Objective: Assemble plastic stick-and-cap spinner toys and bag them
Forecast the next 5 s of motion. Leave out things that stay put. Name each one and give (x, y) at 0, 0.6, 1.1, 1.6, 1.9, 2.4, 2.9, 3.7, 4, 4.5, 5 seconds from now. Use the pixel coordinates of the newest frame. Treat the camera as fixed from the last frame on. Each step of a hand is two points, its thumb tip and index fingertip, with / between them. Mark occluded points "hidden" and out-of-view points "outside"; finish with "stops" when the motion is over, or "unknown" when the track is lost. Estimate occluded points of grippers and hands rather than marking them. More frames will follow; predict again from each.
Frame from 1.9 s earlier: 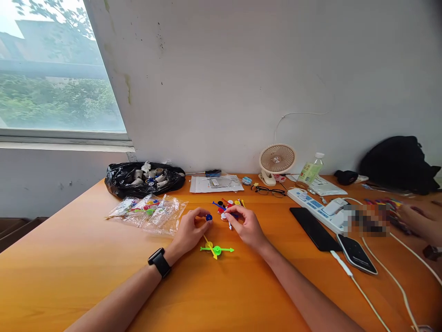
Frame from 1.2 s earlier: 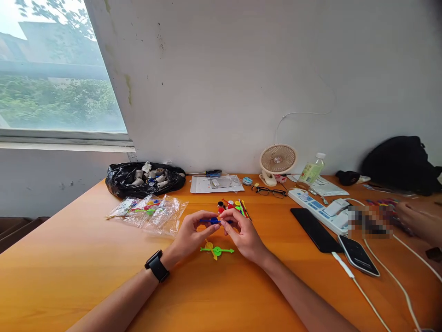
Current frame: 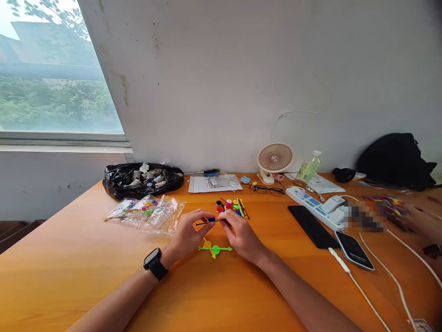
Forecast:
blue round cap: (211, 220) (214, 220) (213, 218) (210, 216) (206, 214) (206, 221) (201, 217) (191, 238) (191, 244) stops
blue arrow stick: (209, 221) (217, 225) (216, 220) (211, 216) (208, 215) (206, 223) (202, 218) (191, 239) (188, 248) stops
white arrow stick: (227, 217) (227, 217) (227, 217) (227, 217) (227, 217) (226, 212) (225, 215) (222, 209) (219, 211) (210, 208) (212, 212)
left hand: (215, 224)/(217, 220) (213, 222)/(212, 217) (212, 219)/(210, 214) (209, 215)/(208, 212) (206, 212)/(206, 209) (208, 217)/(207, 218) (202, 212)/(206, 216) (209, 218)/(207, 216) (210, 220)/(210, 220) (210, 218)/(209, 221) (214, 223)/(215, 223)
right hand: (222, 222)/(216, 224) (228, 216)/(231, 197) (227, 220)/(229, 238) (241, 203)/(240, 231) (229, 214)/(229, 219) (228, 218)/(229, 224) (226, 223)/(230, 224) (232, 218)/(231, 221) (234, 214)/(223, 211) (223, 222)/(212, 215) (221, 224)/(215, 221)

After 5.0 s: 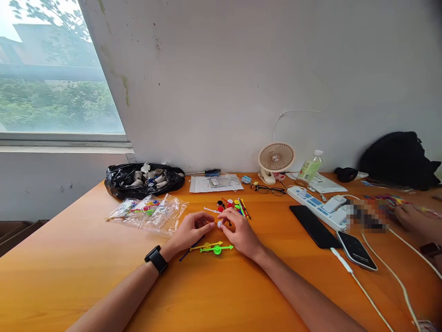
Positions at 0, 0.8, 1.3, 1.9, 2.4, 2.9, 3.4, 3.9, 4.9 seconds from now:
white round cap: (220, 223) (213, 218) (211, 220) (215, 220) (211, 218) (210, 214) (208, 211) (206, 210) (211, 222)
white arrow stick: (215, 211) (210, 218) (210, 221) (213, 220) (212, 219) (212, 213) (209, 212) (207, 211) (212, 224)
left hand: (217, 223)/(217, 223) (214, 224)/(214, 215) (215, 221)/(212, 219) (210, 216)/(214, 217) (213, 216)/(213, 212) (210, 212)/(211, 210) (207, 210)/(209, 207) (206, 209)/(207, 205) (213, 219)/(214, 219)
right hand: (223, 223)/(218, 221) (220, 224)/(221, 229) (219, 230)/(218, 231) (224, 218)/(220, 220) (230, 211)/(224, 203) (235, 209)/(241, 237) (230, 218)/(227, 214) (228, 222)/(223, 213) (226, 221)/(230, 195)

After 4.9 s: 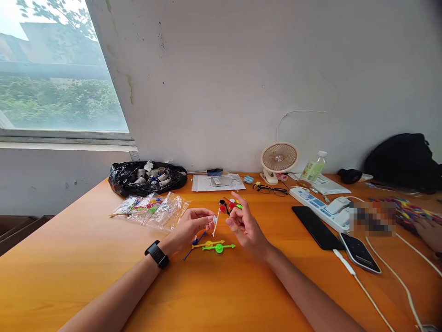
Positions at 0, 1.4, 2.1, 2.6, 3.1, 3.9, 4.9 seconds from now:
white round cap: (214, 220) (210, 214) (206, 211) (206, 209) (205, 208) (206, 207) hidden
white arrow stick: (216, 222) (211, 215) (207, 211) (208, 209) (206, 208) (207, 207) hidden
black round cap: (222, 202) (222, 202) (222, 202) (222, 202) (222, 202) (222, 202) (219, 228)
black arrow stick: (227, 207) (229, 225) (225, 212) (230, 203) (229, 203) (227, 205) (225, 212)
left hand: (215, 218)/(217, 218) (209, 214)/(210, 212) (205, 211)/(206, 209) (205, 210)/(205, 207) (204, 209)/(204, 206) (203, 207)/(204, 205) (221, 234)/(224, 227)
right hand: (229, 220)/(232, 194) (232, 223)/(229, 225) (237, 216)/(230, 219) (240, 212)/(230, 210) (235, 211)/(226, 204) (228, 218)/(222, 211) (235, 209)/(233, 215)

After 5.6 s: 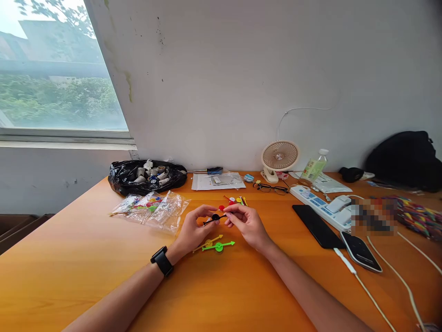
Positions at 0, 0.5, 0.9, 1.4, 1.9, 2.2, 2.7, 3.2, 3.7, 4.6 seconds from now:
black round cap: (215, 218) (216, 217) (214, 217) (218, 217) (217, 215) (215, 211) (213, 208) (210, 210) stops
black arrow stick: (215, 219) (213, 221) (211, 220) (216, 219) (218, 217) (215, 212) (215, 208) (212, 210) stops
left hand: (219, 221)/(219, 213) (221, 222)/(221, 213) (218, 221)/(219, 217) (216, 217)/(221, 215) (217, 217)/(217, 211) (215, 214)/(214, 209) (212, 209)/(210, 207) (212, 212)/(206, 213) (211, 211)/(209, 210) (212, 214)/(208, 216)
right hand: (225, 213)/(223, 212) (224, 217)/(221, 217) (225, 220)/(219, 219) (226, 215)/(223, 216) (235, 206)/(232, 193) (234, 207)/(228, 218) (241, 199)/(240, 212) (239, 208)/(236, 209) (236, 208)/(233, 211) (234, 210)/(233, 211)

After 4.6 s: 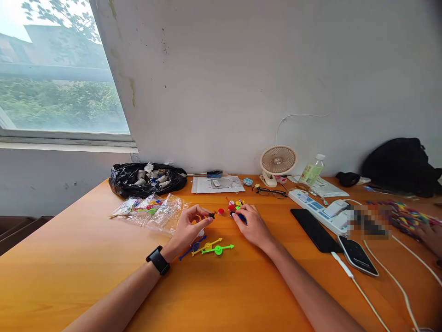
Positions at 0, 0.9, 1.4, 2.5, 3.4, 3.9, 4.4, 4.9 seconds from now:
black round cap: (211, 215) (214, 233) hidden hidden hidden (217, 242) stops
black arrow stick: (212, 215) (218, 227) (224, 231) (221, 239) stops
red round cap: (221, 211) (221, 211) (221, 211) (213, 224) (216, 223) (218, 221) (217, 219) (216, 216)
red arrow stick: (229, 202) (230, 205) (229, 212) (222, 219) (211, 225) (215, 224) (217, 221) (216, 217)
left hand: (212, 217)/(208, 218) (219, 237)/(222, 236) (222, 239)/(226, 233) (217, 230)/(217, 225) (220, 225)/(219, 223) (213, 216)/(218, 219) (216, 218)/(218, 216) (215, 216)/(217, 214)
right hand: (234, 213)/(233, 214) (237, 211)/(238, 213) (238, 212)/(233, 214) (230, 218)/(228, 220) (223, 223)/(220, 226) (226, 219)/(223, 219) (234, 211)/(233, 196) (251, 201)/(250, 233)

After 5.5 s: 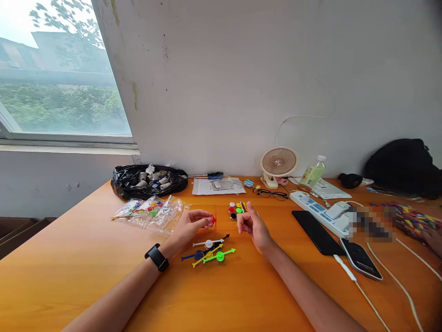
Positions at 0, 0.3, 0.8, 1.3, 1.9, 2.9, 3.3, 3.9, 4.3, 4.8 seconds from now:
white arrow stick: (209, 243) (209, 243) (209, 243) (209, 243) (217, 251) (212, 247) stops
red round cap: (213, 219) (213, 224) (212, 215) (212, 220) hidden (225, 240) stops
red arrow stick: (215, 220) (214, 224) (213, 214) (216, 220) hidden (230, 242) stops
clear plastic bag: (168, 216) (168, 216) (168, 216) (168, 216) (168, 216) (193, 179) (196, 176) (212, 178) (216, 179) (218, 175)
left hand: (214, 218)/(216, 218) (214, 222)/(216, 223) (210, 216)/(212, 213) (214, 217)/(217, 219) (223, 238)/(229, 227) (205, 176)/(187, 158) unknown
right hand: (248, 203)/(241, 233) (245, 203)/(240, 234) (228, 215)/(226, 220) (246, 200)/(241, 209) (232, 213)/(230, 213) (210, 201)/(211, 174) (201, 188)/(206, 165) (227, 167)/(228, 164) (228, 162)/(229, 166) (238, 155)/(235, 166)

